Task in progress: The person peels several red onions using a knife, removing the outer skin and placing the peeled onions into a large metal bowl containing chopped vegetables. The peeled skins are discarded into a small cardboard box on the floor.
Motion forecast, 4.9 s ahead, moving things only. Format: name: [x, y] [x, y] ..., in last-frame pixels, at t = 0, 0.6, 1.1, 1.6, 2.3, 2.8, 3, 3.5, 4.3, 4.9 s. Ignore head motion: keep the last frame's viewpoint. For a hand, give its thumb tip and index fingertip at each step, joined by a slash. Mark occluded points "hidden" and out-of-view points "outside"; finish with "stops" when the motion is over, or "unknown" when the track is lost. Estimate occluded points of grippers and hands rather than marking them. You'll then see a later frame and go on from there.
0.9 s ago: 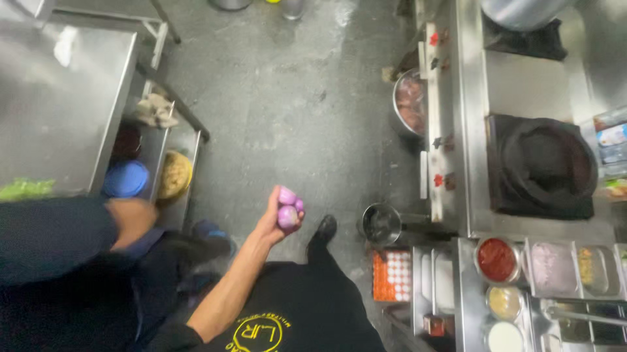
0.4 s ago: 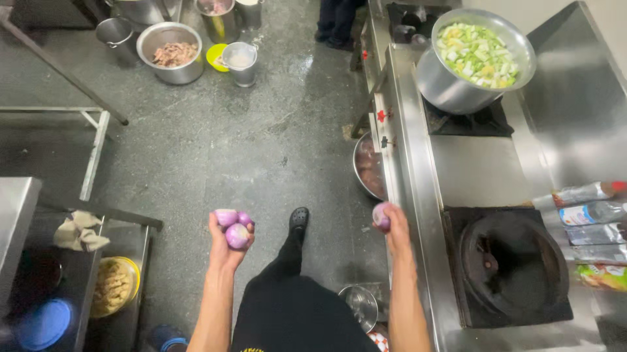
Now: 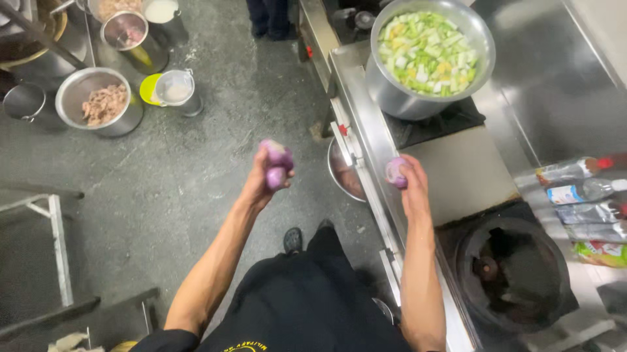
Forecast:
large peeled red onion: [276, 178] hidden hidden [384, 59] [384, 59] [384, 59] [384, 59] [393, 41] [417, 35] [417, 29]
peeled red onion: [273, 153] [415, 61] [412, 64] [410, 67] [421, 59] [442, 73] [435, 82] [433, 83] stops
small peeled red onion: [286, 161] hidden hidden [403, 78] [403, 72] [403, 67] hidden hidden hidden hidden
peeled red onion: [397, 172] [437, 62] [438, 63] [439, 64] [432, 60] [432, 60] hidden hidden hidden hidden
left hand: [264, 148]/[285, 152] [417, 73]/[420, 47] [400, 75]/[401, 71] [413, 68]/[411, 76] [424, 50]/[419, 70] [404, 70]/[408, 67] [409, 73]/[404, 74] [379, 69]/[382, 61] [402, 52]/[422, 30] [417, 48]/[423, 38]
right hand: [403, 168]/[402, 155] [426, 70]/[435, 58] [416, 96]/[418, 99] [431, 71]/[433, 76] [412, 43]/[431, 30] [446, 67]/[451, 63] [431, 82]/[441, 72] [423, 87]/[436, 76] stops

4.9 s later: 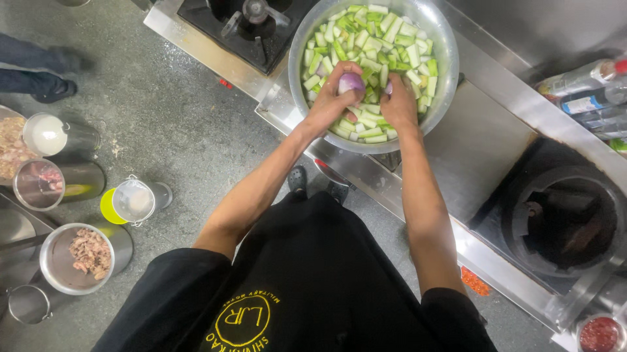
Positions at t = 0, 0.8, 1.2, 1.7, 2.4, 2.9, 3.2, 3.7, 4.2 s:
large peeled red onion: [351, 85] [347, 85] [332, 78] [331, 85] [329, 93] [332, 98] [334, 102] [334, 102] hidden
peeled red onion: [389, 88] [388, 87] [384, 89] [386, 86] [390, 81] [388, 70] [389, 64] [385, 69] [389, 91]
peeled red onion: hidden hidden hidden hidden [380, 102] [387, 93] [377, 82] [370, 84] [355, 90]
left hand: [362, 94]/[360, 75] [335, 58]/[356, 70] [332, 49]/[340, 64] [343, 75]/[343, 56] [345, 75]/[343, 71] [359, 76]/[356, 71] [383, 79]/[371, 66] [361, 68]/[370, 73] [363, 69]/[365, 64]
right hand: [385, 91]/[388, 72] [385, 92]/[386, 72] [368, 100]/[386, 69] [362, 103]/[394, 63] [370, 102]/[393, 55] [399, 79]/[397, 52] [392, 80]/[403, 47] [376, 79]/[392, 61] [405, 67]/[401, 62]

